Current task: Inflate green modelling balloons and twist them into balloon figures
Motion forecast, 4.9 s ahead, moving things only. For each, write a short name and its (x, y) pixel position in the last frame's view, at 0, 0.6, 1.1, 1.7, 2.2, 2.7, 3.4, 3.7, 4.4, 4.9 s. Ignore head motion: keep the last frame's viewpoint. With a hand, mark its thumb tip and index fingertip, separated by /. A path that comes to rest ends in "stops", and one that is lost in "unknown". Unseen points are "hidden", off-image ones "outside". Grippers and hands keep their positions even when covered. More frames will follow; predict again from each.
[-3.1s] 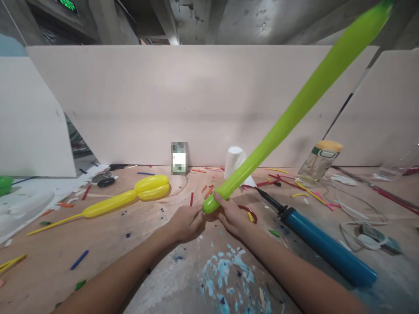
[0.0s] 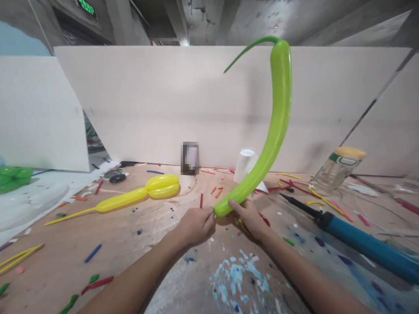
long lime-green modelling balloon: (276, 135) (273, 154) (190, 106) (236, 118) (248, 141) (247, 137) (247, 138) (245, 141) (253, 147) (263, 148)
red and yellow handled scissors: (259, 221) (259, 221) (250, 213) (244, 202) (240, 194) stops
left hand: (215, 215)/(212, 221) (205, 197)/(207, 208) (201, 193)/(201, 205) (210, 200)/(212, 208) (211, 204)/(209, 215) (212, 203)/(211, 214) (212, 204)/(211, 214) (212, 205)/(212, 215) (211, 204)/(209, 215) (210, 202)/(207, 213)
right hand: (229, 200)/(226, 202) (228, 204)/(227, 204) (242, 207)/(248, 211) (220, 190)/(216, 185) (225, 190)/(220, 189) (223, 194)/(220, 191) (223, 192)/(221, 189) (223, 193)/(220, 189) (222, 195)/(219, 194) (228, 194)/(224, 194)

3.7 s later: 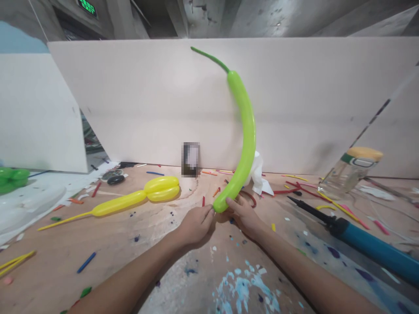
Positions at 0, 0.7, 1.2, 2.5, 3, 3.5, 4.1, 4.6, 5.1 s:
long lime-green modelling balloon: (249, 141) (258, 148) (269, 149) (264, 194) (264, 189) (285, 153) (290, 146) (280, 149) (275, 152)
left hand: (214, 210)/(214, 220) (212, 209)/(210, 221) (212, 207)/(209, 219) (195, 195)/(187, 204) (198, 193)/(191, 204) (221, 208)/(214, 222) (221, 205)/(213, 222) (230, 215)/(219, 231) (214, 198)/(209, 213)
right hand: (226, 197)/(222, 193) (225, 199)/(221, 198) (231, 199)/(227, 198) (288, 162)/(287, 165) (294, 157)/(285, 160) (264, 165)/(258, 175) (258, 173)/(247, 176) (257, 174)/(250, 188) (224, 188)/(228, 197)

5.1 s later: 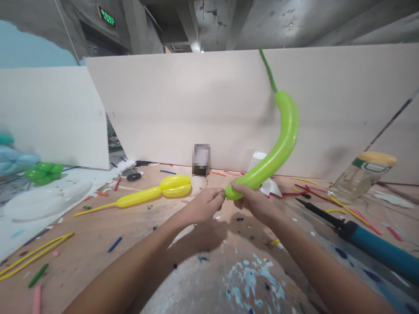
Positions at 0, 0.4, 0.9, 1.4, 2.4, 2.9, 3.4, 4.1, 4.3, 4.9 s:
long lime-green modelling balloon: (282, 153) (283, 146) (282, 141) (273, 142) (276, 144) (274, 154) (278, 170) (232, 202) (235, 210) (231, 203)
left hand: (225, 193)/(221, 206) (228, 197)/(223, 211) (226, 196)/(220, 208) (225, 194)/(219, 205) (226, 199)/(221, 210) (201, 160)/(192, 168) (204, 156)/(201, 166) (188, 158)/(187, 159) (196, 156)/(195, 160) (183, 153)/(179, 157)
right hand: (235, 184)/(237, 192) (233, 187)/(236, 194) (230, 190)/(236, 196) (232, 185)/(238, 193) (238, 187)/(235, 189) (306, 139)/(304, 143) (321, 136)/(295, 145) (273, 155)/(259, 161) (268, 157)/(261, 161) (280, 149)/(271, 155)

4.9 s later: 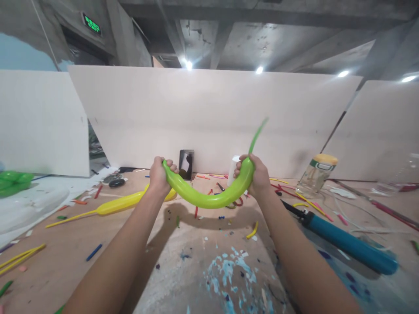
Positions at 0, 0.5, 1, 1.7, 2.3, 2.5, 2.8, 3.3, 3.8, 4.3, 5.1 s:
long lime-green modelling balloon: (211, 201) (209, 176) (256, 155) (258, 152) (246, 151) (250, 163) (208, 169) (203, 186) (209, 198) (210, 206) (249, 193)
left hand: (168, 158)/(164, 162) (160, 162)/(159, 160) (203, 174)/(208, 175) (221, 182)/(224, 196) (220, 181)/(222, 188) (201, 173)/(202, 172) (166, 167)/(162, 164) (158, 163)/(155, 163) (166, 160)/(163, 162) (168, 158)/(165, 160) (205, 175)/(209, 176)
right hand: (250, 153)/(244, 158) (249, 154)/(241, 154) (245, 159)/(229, 149) (250, 151)/(244, 162) (236, 159)/(233, 167) (229, 167)/(226, 166) (238, 161)/(234, 163) (247, 160)/(245, 164) (247, 163)/(247, 166) (247, 161)/(247, 166) (208, 181)/(206, 172)

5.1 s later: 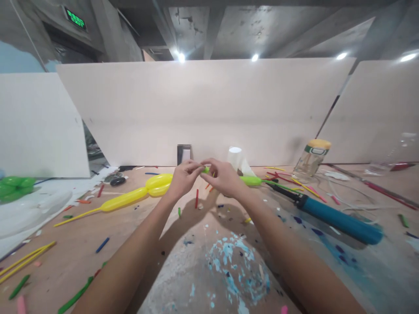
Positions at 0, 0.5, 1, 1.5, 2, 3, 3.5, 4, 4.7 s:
long lime-green modelling balloon: (244, 181) (236, 207) (221, 191) (222, 183) (217, 183) stops
left hand: (201, 167)/(205, 168) (207, 165)/(208, 164) (229, 181)/(229, 171) (222, 198)/(227, 190) (225, 195)/(218, 190) (230, 195)/(219, 192) (226, 195)/(216, 191) stops
right hand: (204, 172)/(202, 163) (207, 170)/(205, 170) (224, 146)/(220, 152) (277, 120)/(280, 128) (257, 142)/(261, 142) (262, 140)/(263, 136) (255, 143)/(261, 133) (251, 143)/(256, 137) (252, 141)/(256, 136)

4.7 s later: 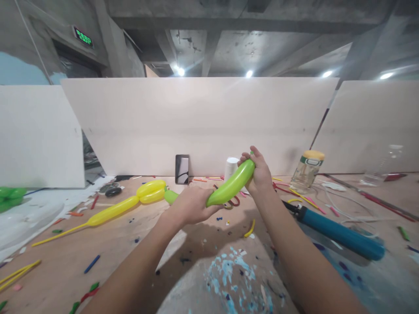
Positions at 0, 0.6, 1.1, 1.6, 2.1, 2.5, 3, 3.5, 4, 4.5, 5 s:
long lime-green modelling balloon: (216, 198) (218, 195) (202, 196) (201, 197) (220, 188) (224, 192) (220, 195) (215, 195) (203, 181) (165, 189) (189, 200)
left hand: (224, 205)/(215, 203) (231, 200)/(222, 183) (227, 194)/(214, 190) (224, 194)/(213, 191) (213, 203)/(208, 191) (217, 207)/(214, 201) (220, 210)/(210, 203) (221, 206)/(217, 178) (215, 174)/(218, 171) (212, 174)/(213, 186) (206, 178)/(211, 168)
right hand: (249, 154)/(253, 148) (242, 155)/(246, 150) (237, 156)/(242, 149) (236, 158)/(241, 151) (274, 150)/(280, 144) (277, 154)/(284, 150) (267, 156)/(273, 149) (240, 158)/(245, 150) (213, 167)/(215, 147) (217, 172)/(216, 167) (220, 167)/(225, 180)

